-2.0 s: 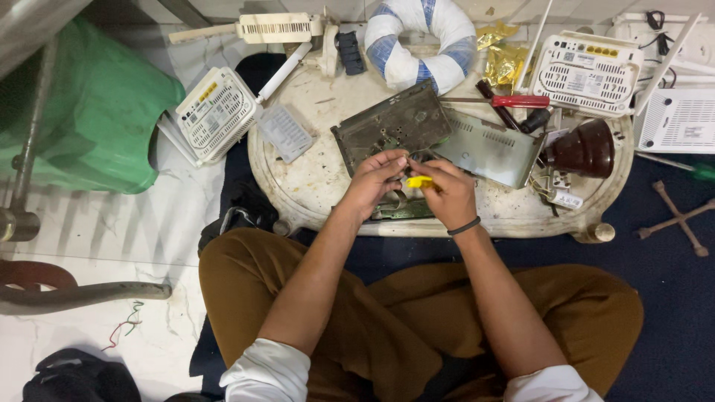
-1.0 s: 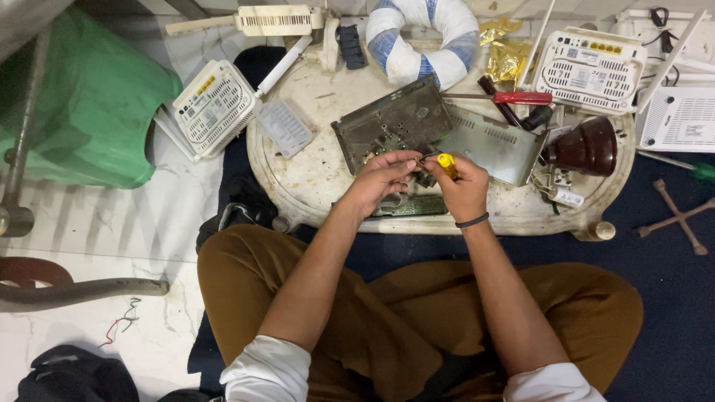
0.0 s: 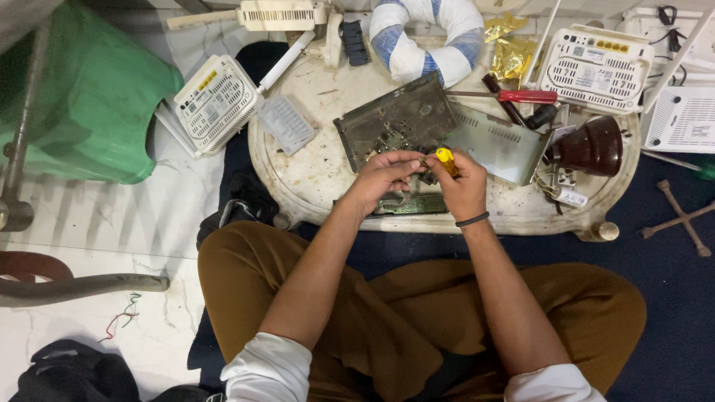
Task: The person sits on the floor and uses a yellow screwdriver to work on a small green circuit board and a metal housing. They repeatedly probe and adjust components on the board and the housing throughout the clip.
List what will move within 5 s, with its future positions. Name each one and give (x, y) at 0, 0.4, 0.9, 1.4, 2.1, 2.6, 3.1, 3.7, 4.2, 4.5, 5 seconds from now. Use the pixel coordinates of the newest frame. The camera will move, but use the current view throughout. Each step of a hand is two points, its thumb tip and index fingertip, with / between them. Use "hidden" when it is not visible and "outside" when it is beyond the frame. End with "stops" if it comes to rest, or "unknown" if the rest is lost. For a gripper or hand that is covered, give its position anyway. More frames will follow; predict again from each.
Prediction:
yellow screwdriver: (445, 157) (449, 160) (435, 178) (492, 167) (465, 178) (462, 177) (464, 178) (467, 171) (470, 164) (470, 167) (459, 177)
small green circuit board with wires: (423, 161) (420, 160) (410, 153) (400, 144) (423, 157) stops
left hand: (415, 164)/(422, 158) (412, 161)/(418, 154) (402, 151)/(410, 145) (386, 142)/(396, 134) (410, 154)/(419, 149) (411, 155)/(420, 149) (410, 157)/(418, 152) stops
right hand: (430, 160)/(433, 157) (433, 160)/(430, 161) (422, 176)/(423, 170) (496, 156)/(458, 152) (437, 161)/(438, 155) (434, 160)/(435, 155) (434, 161)/(435, 157) (435, 159)/(434, 158) (445, 155)/(438, 156) (442, 157)/(438, 157) (430, 164)/(431, 159)

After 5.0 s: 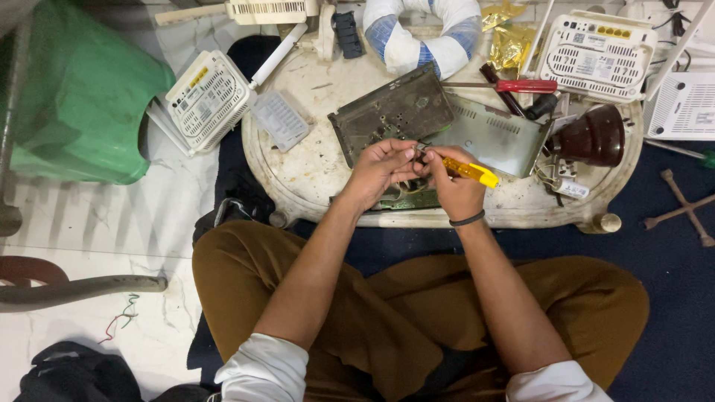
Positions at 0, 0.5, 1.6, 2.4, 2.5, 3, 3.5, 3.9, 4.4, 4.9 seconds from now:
yellow screwdriver: (461, 169) (472, 156) (470, 164) (476, 148) (476, 148) (472, 155) (470, 170) (458, 179) (461, 176) (462, 175)
right hand: (430, 155)/(431, 150) (440, 150)/(434, 151) (434, 154)/(432, 152) (446, 149)/(439, 155) (446, 148)/(440, 154) (454, 145)/(444, 148) (441, 156)/(440, 151) (429, 159)/(431, 154) stops

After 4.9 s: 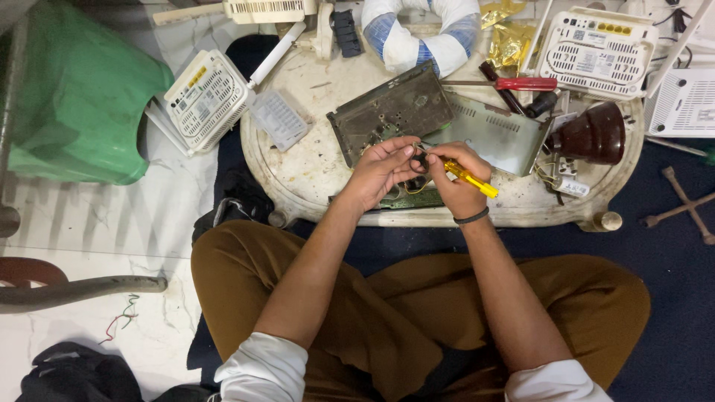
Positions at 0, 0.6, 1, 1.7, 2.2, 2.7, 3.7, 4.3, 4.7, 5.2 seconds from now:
yellow screwdriver: (461, 173) (463, 171) (453, 181) (455, 177) (462, 168) (470, 155) (480, 149) (494, 157) (474, 160) (462, 153)
right hand: (431, 156)/(432, 151) (431, 157)/(430, 152) (424, 161)/(427, 155) (425, 156)/(428, 151) (431, 154)/(430, 150) (435, 155)/(436, 159) (452, 144)/(446, 149) (464, 141)/(448, 146) (450, 143)/(440, 141) (440, 146)/(433, 143)

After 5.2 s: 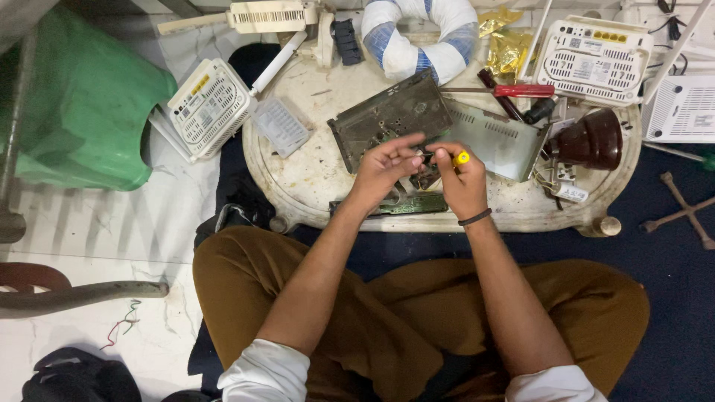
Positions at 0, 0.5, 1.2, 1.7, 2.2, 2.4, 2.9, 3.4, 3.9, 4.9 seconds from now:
yellow screwdriver: (460, 160) (441, 156) (480, 161) (465, 169) (462, 169) (459, 172) (455, 174) (469, 155) (464, 159) (440, 173)
small green circuit board with wires: (425, 154) (419, 156) (419, 158) (414, 155) (417, 157) (418, 158) (418, 162) (417, 164) (416, 163) (407, 145)
left hand: (417, 162)/(420, 137) (419, 161)/(409, 116) (419, 163)/(407, 122) (416, 162)/(401, 123) (415, 163)/(400, 122) (415, 162)/(397, 120) (413, 163)/(391, 115) (416, 168)/(396, 119) (415, 166)/(394, 121) (393, 139)/(401, 123)
right hand: (438, 152)/(432, 150) (429, 158)/(431, 154) (451, 157)/(446, 148) (441, 156)/(441, 155) (437, 158)/(437, 154) (433, 161)/(434, 154) (429, 162)/(433, 155) (440, 153)/(440, 151) (439, 156)/(440, 152) (431, 165)/(438, 151)

